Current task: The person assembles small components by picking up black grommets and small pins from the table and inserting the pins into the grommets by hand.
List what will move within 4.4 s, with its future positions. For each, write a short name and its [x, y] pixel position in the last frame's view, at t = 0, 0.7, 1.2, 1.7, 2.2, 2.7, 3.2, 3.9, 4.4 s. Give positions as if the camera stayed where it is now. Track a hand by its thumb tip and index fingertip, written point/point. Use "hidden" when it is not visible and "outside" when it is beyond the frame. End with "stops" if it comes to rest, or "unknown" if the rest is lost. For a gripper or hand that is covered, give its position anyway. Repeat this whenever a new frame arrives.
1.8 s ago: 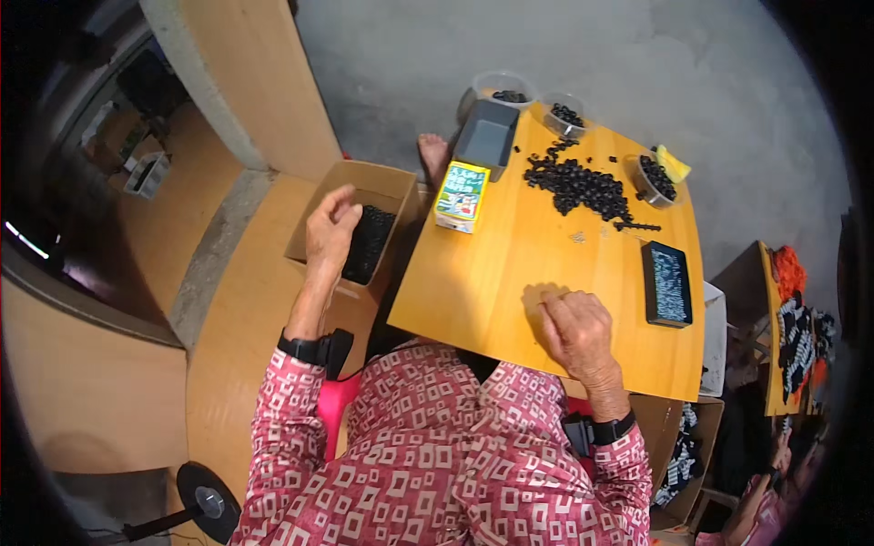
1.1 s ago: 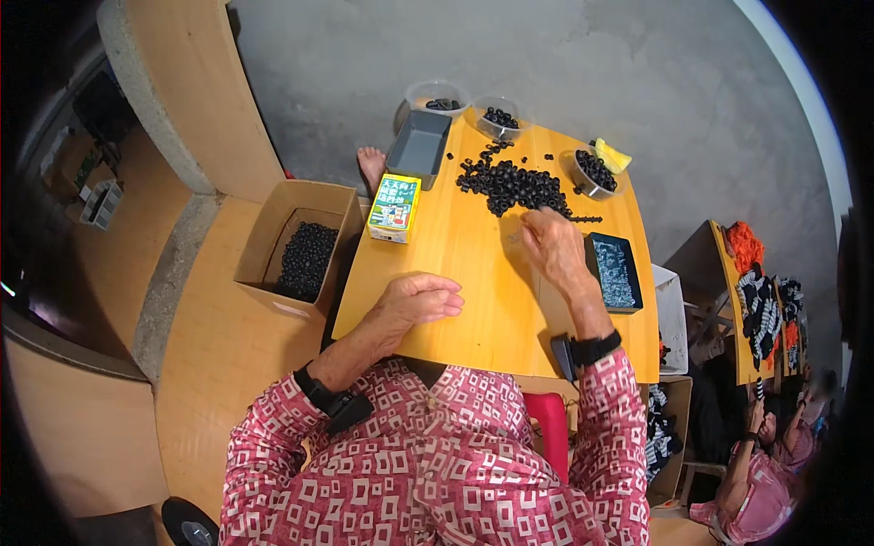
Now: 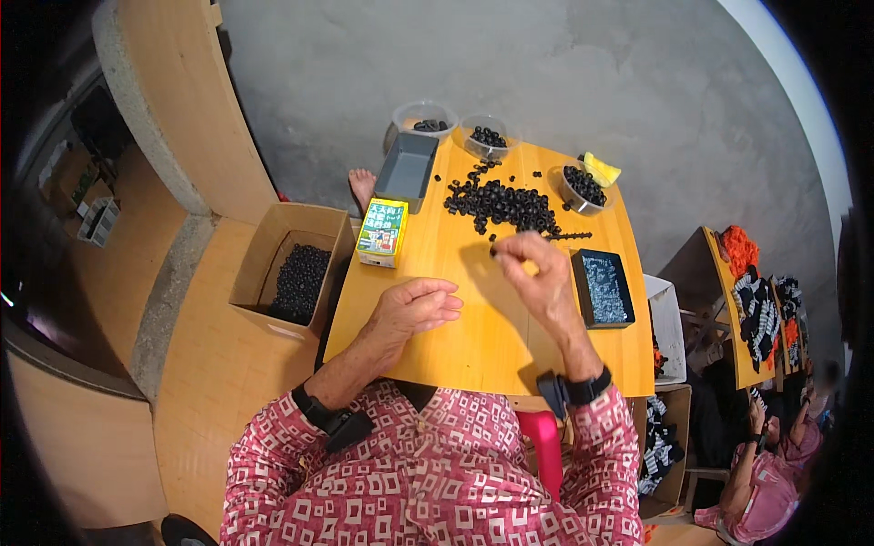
black round grommet: [493, 251] [473, 302] [475, 301] [472, 309] [462, 308] [461, 309] [459, 310] [457, 302] [454, 316]
left hand: [442, 294]/[453, 290] [464, 300]/[470, 296] [464, 299]/[471, 298] [463, 304]/[470, 299] [457, 305]/[461, 305] [455, 307]/[458, 308] [454, 308]/[457, 309] [450, 300]/[455, 300] [445, 315]/[454, 312]
right hand: [505, 261]/[502, 250] [478, 313]/[481, 295] [480, 312]/[484, 297] [474, 315]/[478, 302] [532, 250]/[533, 243] [512, 258]/[512, 251] [526, 248]/[531, 245] [471, 250]/[475, 245] [489, 281]/[487, 275]

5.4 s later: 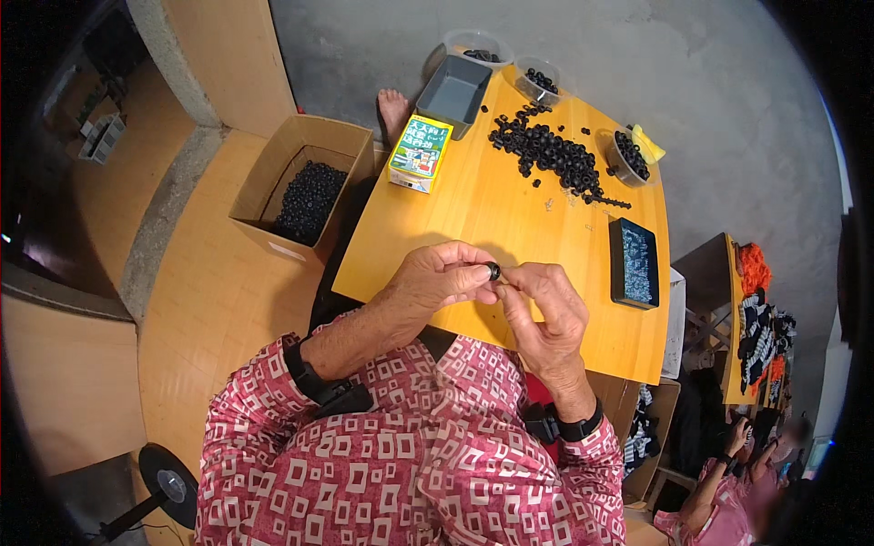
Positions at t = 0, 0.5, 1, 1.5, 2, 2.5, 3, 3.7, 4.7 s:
black round grommet: [492, 272] [484, 269] [488, 270] [482, 259] [484, 259] [482, 256] [482, 256] [492, 270] [497, 286]
small black plastic insert: [537, 183] [537, 183] [526, 205] [512, 235] [492, 274] [485, 276] [488, 276] [513, 276] [509, 286]
left hand: [485, 271]/[493, 270] [478, 269]/[484, 268] [481, 266]/[487, 266] [476, 260]/[483, 258] [478, 259]/[485, 256] [478, 263]/[482, 254] [477, 263]/[482, 251] [485, 275]/[493, 269] [489, 291]/[499, 281]
right hand: [503, 292]/[509, 274] [538, 232]/[539, 222] [535, 181]/[539, 179] [526, 249]/[525, 240] [492, 283]/[501, 270] [483, 284]/[497, 272] [486, 287]/[499, 273] [512, 289]/[519, 272] [514, 301]/[518, 279]

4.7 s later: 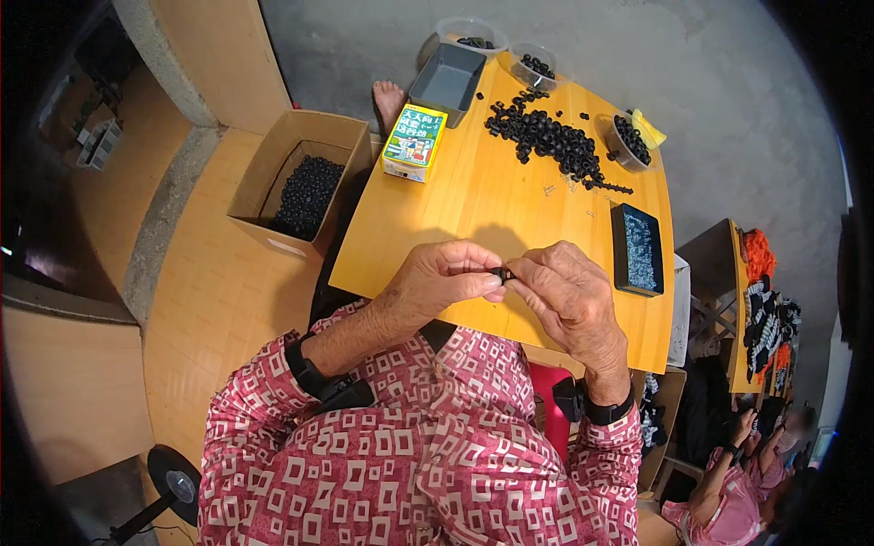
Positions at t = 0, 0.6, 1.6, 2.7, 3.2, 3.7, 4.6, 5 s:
black round grommet: [497, 274] [496, 277] [494, 267] [486, 268] [475, 271] [462, 275] [502, 254] [477, 238]
left hand: [489, 280]/[499, 269] [488, 281]/[497, 272] [487, 273]/[492, 274] [480, 250]/[487, 253] [475, 266]/[480, 269] [480, 222]/[494, 230] [478, 242]/[487, 231] [464, 229]/[473, 212]
right hand: [515, 290]/[518, 267] [514, 294]/[513, 271] [487, 289]/[505, 254] [483, 275]/[498, 265] [473, 276]/[489, 269] [454, 279]/[472, 272] [491, 255]/[508, 242] [486, 266]/[498, 236]

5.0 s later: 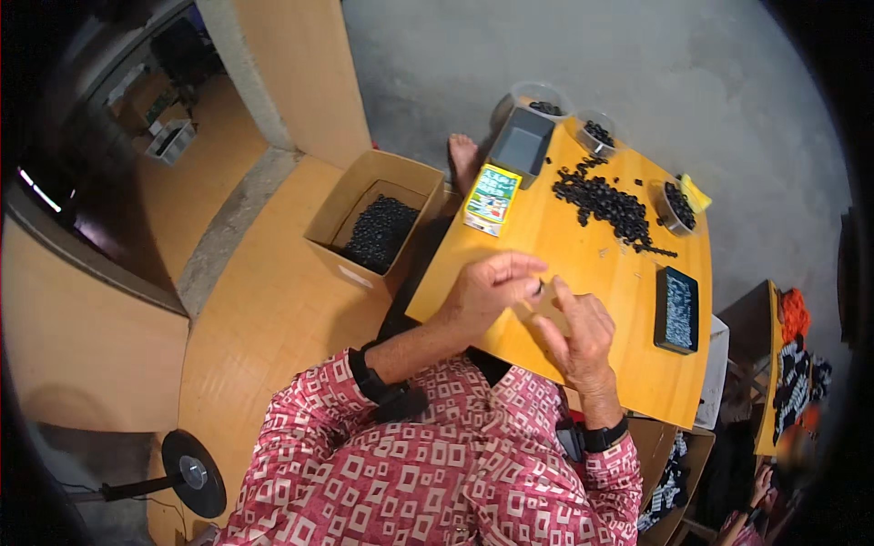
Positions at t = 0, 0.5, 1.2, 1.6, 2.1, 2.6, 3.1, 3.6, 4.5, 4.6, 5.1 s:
black round grommet: hidden hidden hidden hidden [596, 209] [552, 292] [548, 300] [554, 297] [531, 296] stops
left hand: [528, 279]/[537, 265] [413, 198]/[414, 183] [523, 303]/[528, 300] [521, 302]/[529, 301] [522, 300]/[528, 297] [538, 287]/[544, 285] [535, 300]/[542, 293] [536, 305]/[543, 306] unknown
right hand: [543, 314]/[556, 288] [547, 312]/[550, 296] [600, 250]/[603, 248] [581, 211]/[591, 210] [603, 215]/[603, 208] [555, 306]/[563, 290] [549, 313]/[559, 295] [552, 307]/[562, 292] [529, 304]/[534, 293] stops

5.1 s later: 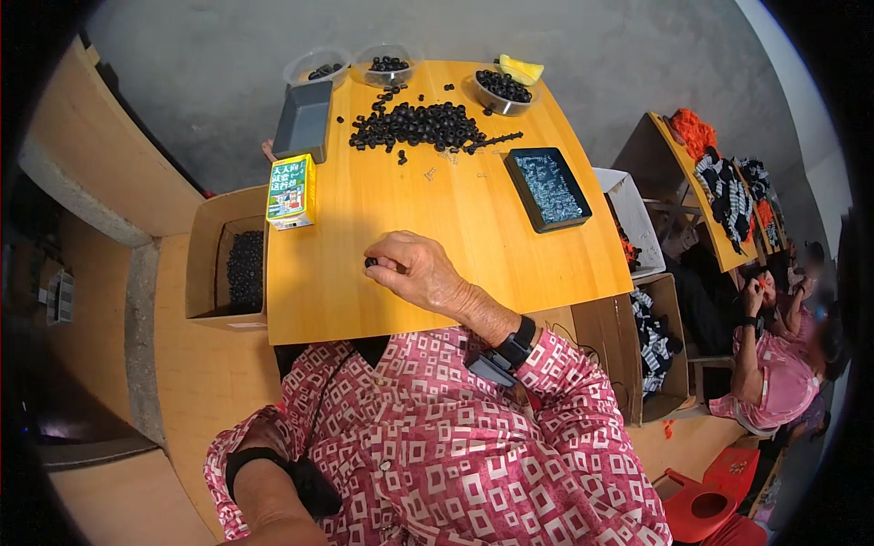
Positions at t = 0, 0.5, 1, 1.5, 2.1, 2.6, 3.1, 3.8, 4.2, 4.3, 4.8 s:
black round grommet: [371, 262] [369, 260] [379, 245] [365, 270] [362, 266] [361, 267] [363, 268] [356, 265] [351, 270] stops
right hand: [373, 270]/[374, 255] [373, 268]/[374, 253] [384, 258]/[383, 237] [368, 277]/[362, 259] [480, 171]/[480, 162] [481, 185]/[480, 177] [467, 194]/[471, 190] [454, 200]/[455, 200] [449, 198]/[450, 195] stops

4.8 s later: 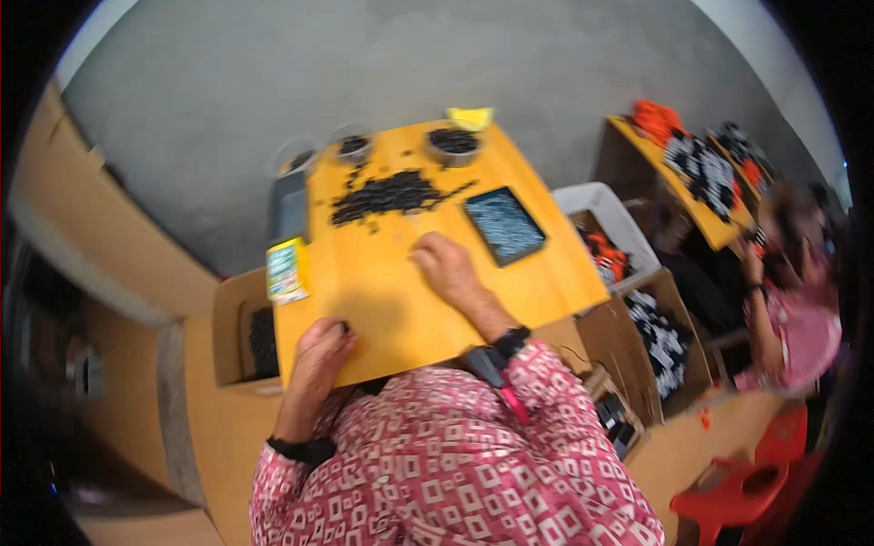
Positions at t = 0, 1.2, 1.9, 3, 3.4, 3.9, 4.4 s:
black round grommet: [344, 328] [372, 339] [369, 347] [371, 346] [374, 344] [370, 337] [377, 339]
left hand: [338, 328]/[344, 321] [358, 334]/[371, 329] [360, 338]/[368, 336] [360, 338]/[371, 336] [365, 342]/[377, 334] stops
right hand: [417, 255]/[420, 250] [373, 331]/[366, 323] [374, 341]/[363, 331] [376, 337]/[368, 328] [379, 325]/[377, 318] [383, 337]/[381, 329] [381, 339]/[380, 330]

